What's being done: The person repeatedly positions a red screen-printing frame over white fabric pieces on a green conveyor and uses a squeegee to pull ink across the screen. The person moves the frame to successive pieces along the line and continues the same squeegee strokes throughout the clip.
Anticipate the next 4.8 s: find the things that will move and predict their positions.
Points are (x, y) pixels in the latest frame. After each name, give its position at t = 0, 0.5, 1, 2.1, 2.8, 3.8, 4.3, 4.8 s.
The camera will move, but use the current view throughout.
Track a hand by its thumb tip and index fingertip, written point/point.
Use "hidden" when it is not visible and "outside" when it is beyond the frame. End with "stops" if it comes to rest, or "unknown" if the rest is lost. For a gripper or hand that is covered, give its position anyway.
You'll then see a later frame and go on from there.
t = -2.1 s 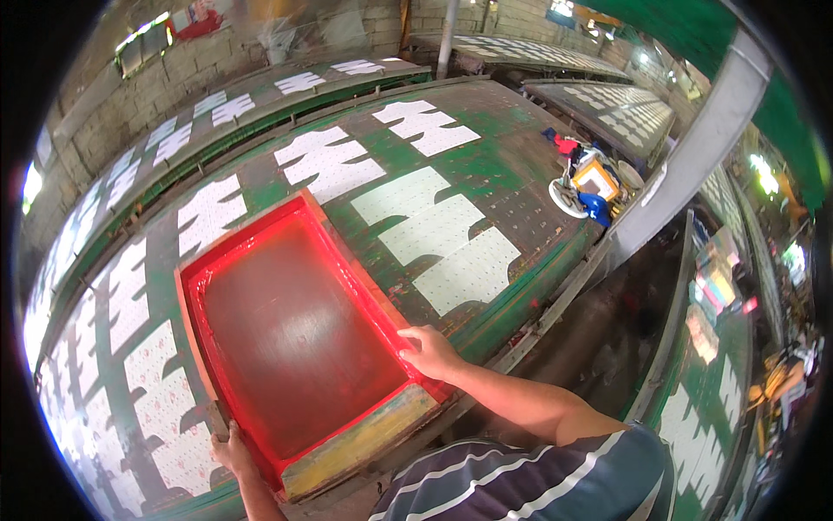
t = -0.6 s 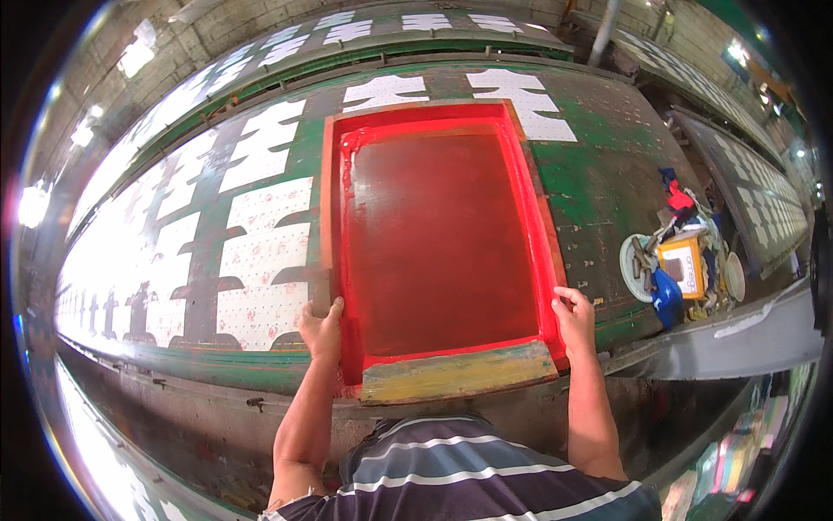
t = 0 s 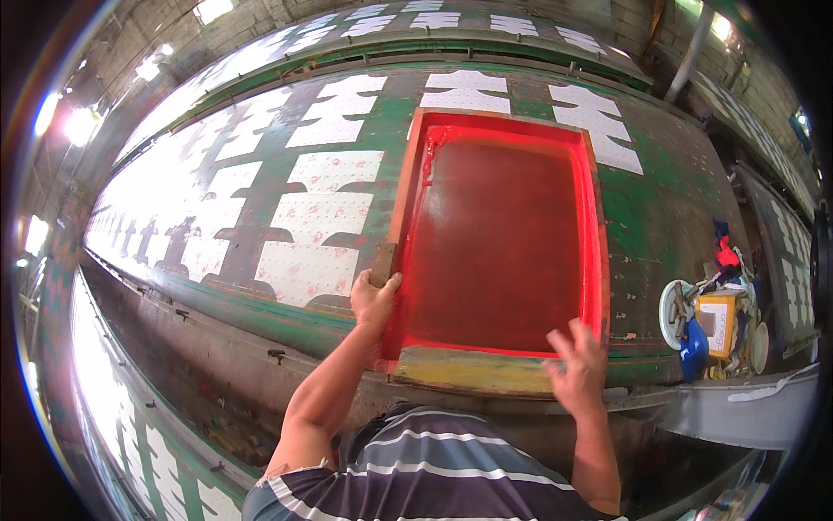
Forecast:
wooden squeegee: (479, 371) (496, 362) (500, 371) (512, 154) (493, 142) (493, 360) (511, 260) (512, 141)
left hand: (397, 276)/(379, 275) (402, 269)/(391, 268) (401, 218)/(401, 215) (386, 238)/(382, 225) (383, 238)/(382, 225) (400, 224)/(392, 211) (386, 233)/(385, 219) (379, 240)/(379, 225)
right hand: (550, 369)/(555, 341) (504, 368)/(488, 352) (505, 384)/(492, 362) (516, 155)/(500, 148) (498, 145)/(482, 145) (497, 366)/(484, 352) (516, 262)/(503, 252) (511, 143)/(500, 136)

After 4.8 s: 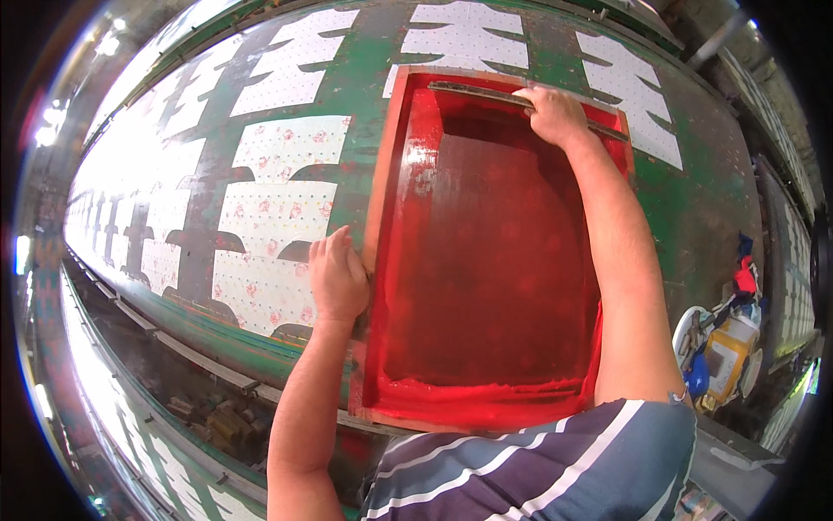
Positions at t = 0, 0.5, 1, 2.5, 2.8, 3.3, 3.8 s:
red screen-printing frame: (495, 247) (502, 266) (504, 266) (638, 344) outside hidden outside
wooden squeegee: (531, 106) (529, 217) (498, 401) (524, 432) outside outside outside
left hand: (348, 251)/(346, 230) (350, 239)/(349, 220) (358, 227)/(347, 214) (385, 277)/(370, 255) (483, 423)/(507, 372) unknown
right hand: (530, 108)/(514, 97) (535, 225)/(519, 215) (498, 404)/(487, 391) (662, 478)/(641, 482) outside outside outside

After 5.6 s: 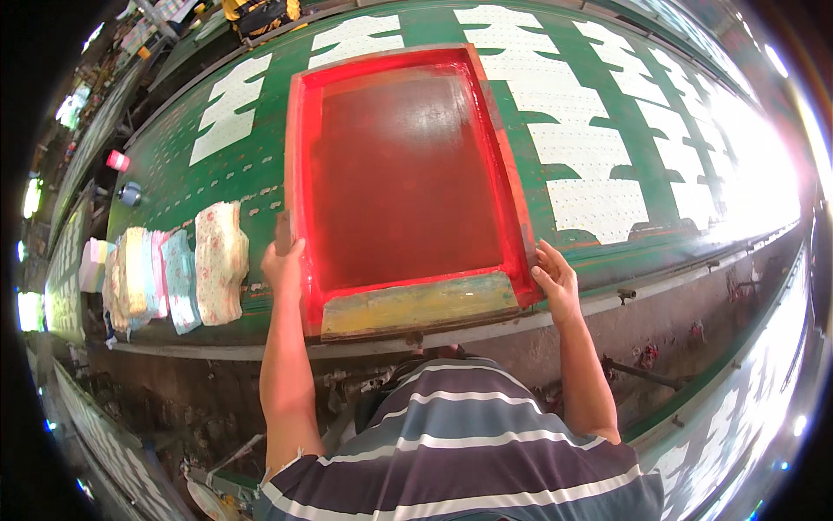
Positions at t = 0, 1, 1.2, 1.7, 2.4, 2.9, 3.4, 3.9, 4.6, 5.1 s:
red screen-printing frame: (404, 185) (403, 184) (402, 186) (391, 183) (395, 175) (392, 172) (400, 180) (404, 178) (405, 170) (397, 170)
wooden squeegee: (419, 305) (411, 288) (412, 280) (395, 301) (396, 111) (397, 72) (398, 129) (423, 270) (413, 301) (421, 296)
left hand: (301, 238)/(290, 236) (287, 195)/(294, 201) (291, 194)/(298, 199) (293, 197)/(297, 197) (285, 212)/(283, 206) (283, 216)/(281, 208) (283, 210)/(284, 204) (293, 198)/(295, 198) (279, 197)/(279, 203) (290, 227)/(283, 234)
right hand: (534, 266)/(540, 243) (420, 294)/(402, 279) (429, 283)/(412, 273) (417, 314)/(397, 292) (403, 115)/(388, 109) (401, 72)/(387, 72) (402, 129)/(392, 130) (434, 280)/(417, 267) (456, 320)/(449, 300) (568, 275)/(570, 257)

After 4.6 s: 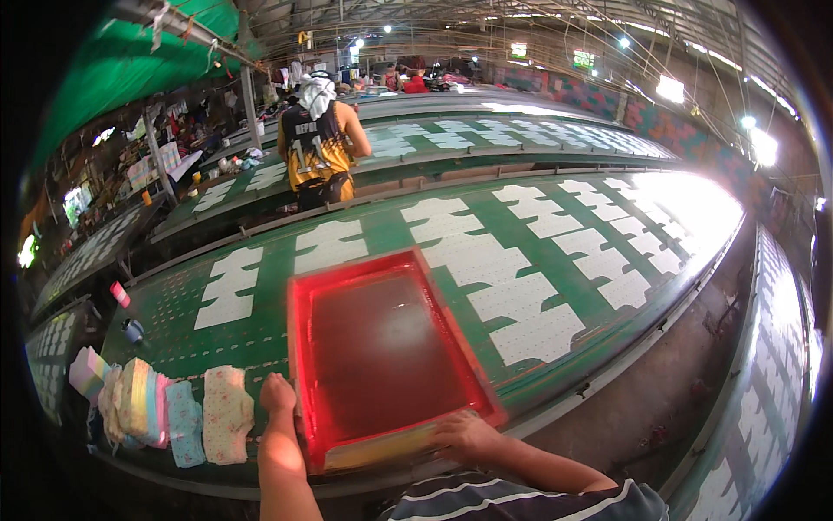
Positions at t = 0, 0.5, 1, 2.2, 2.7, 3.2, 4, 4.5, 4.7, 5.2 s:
red screen-printing frame: (380, 354) (374, 356) (378, 354) (441, 320) (504, 308) (519, 301) (515, 310) (521, 309) stops
wooden squeegee: (401, 444) (407, 439) (404, 445) (483, 403) (555, 380) (569, 375) (570, 370) (568, 355) (571, 362) (561, 359)
left hand: (279, 374)/(277, 380) (288, 399)/(282, 406) (298, 408)/(285, 410) (351, 378)/(342, 381) (440, 366)/(425, 374) (460, 362)/(447, 368) (467, 360)/(450, 372) (468, 350)/(443, 353) stops
right hand: (440, 454)/(430, 439) (526, 397)/(522, 383) (474, 398)/(476, 377) (529, 346)/(529, 338) (584, 328)/(583, 325) (595, 326)/(594, 321) (589, 380)/(576, 374) (573, 362)/(558, 359) (573, 369)/(561, 364) (565, 369)/(549, 358)

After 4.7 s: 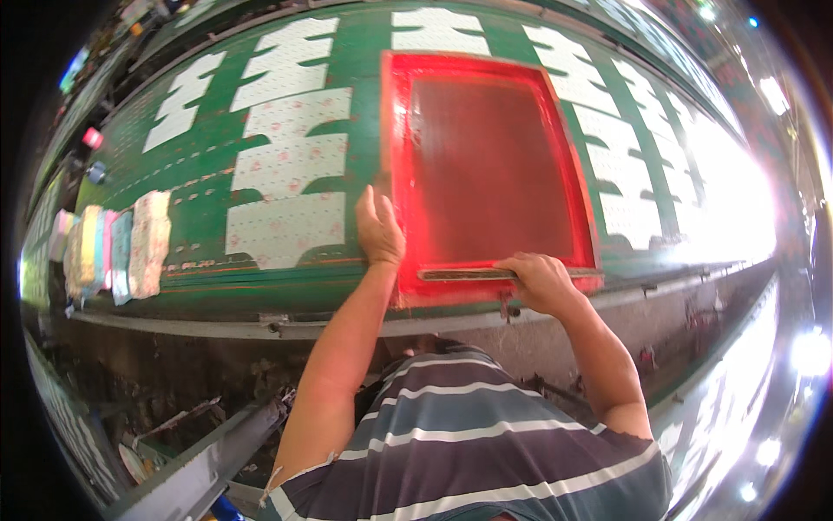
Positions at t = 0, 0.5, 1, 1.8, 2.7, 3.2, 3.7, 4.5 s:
red screen-printing frame: (482, 176) (482, 173) (484, 165) (474, 163) (487, 174) (488, 172) (505, 172) (488, 172)
wooden squeegee: (510, 274) (503, 261) (486, 135) (476, 74) (503, 246) (502, 282) (516, 281) (505, 284)
left hand: (384, 195)/(366, 187) (383, 200)/(368, 189) (380, 210)/(365, 199) (376, 216)/(356, 213) (377, 201)/(364, 195) (386, 202)/(359, 192) (368, 203)/(344, 214) (371, 214)/(354, 221)
right hand: (512, 283)/(500, 267) (505, 274)/(489, 251) (483, 140)/(469, 128) (477, 74)/(463, 73) (499, 256)/(483, 243) (482, 317)/(481, 281) (597, 281)/(604, 263) (570, 248)/(574, 230)

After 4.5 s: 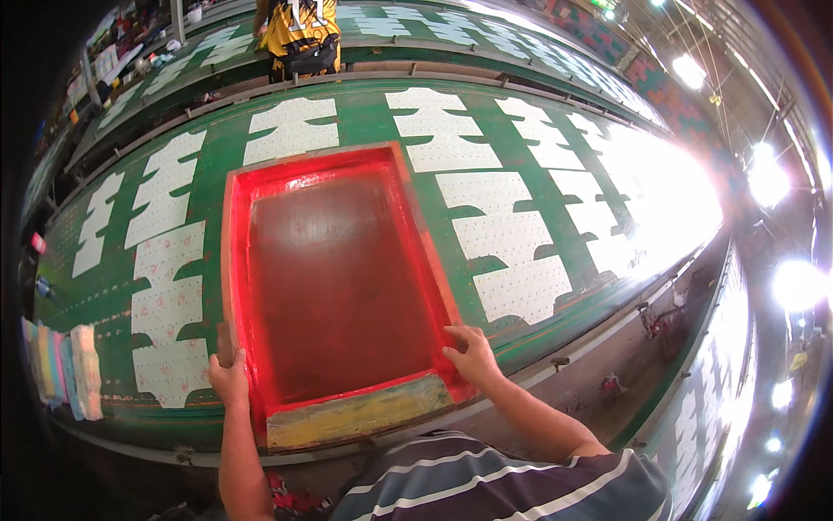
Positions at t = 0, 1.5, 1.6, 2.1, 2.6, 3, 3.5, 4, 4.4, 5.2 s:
red screen-printing frame: (336, 289) (506, 245) (509, 244) (510, 244) (500, 249) (511, 250) (513, 250) (509, 246) stops
wooden squeegee: (359, 413) (554, 342) (556, 339) (554, 342) (554, 333) (559, 330) (545, 320) (508, 208) (488, 163) (503, 183)
left hand: (239, 350)/(228, 357) (428, 308)/(412, 310) (431, 308)/(415, 310) (434, 306)/(414, 314) (441, 303)/(417, 311) (448, 294)/(419, 301) (440, 302)/(416, 292) (446, 309)/(412, 303) (449, 309)/(409, 309) (441, 309)/(407, 307)
right hand: (443, 350)/(448, 327) (578, 289)/(577, 281) (580, 290)/(579, 282) (584, 295)/(584, 281) (564, 341)/(554, 331) (566, 331)/(550, 324) (553, 330)/(538, 316) (505, 219)/(489, 207) (481, 168)/(467, 163) (497, 187)/(482, 186)

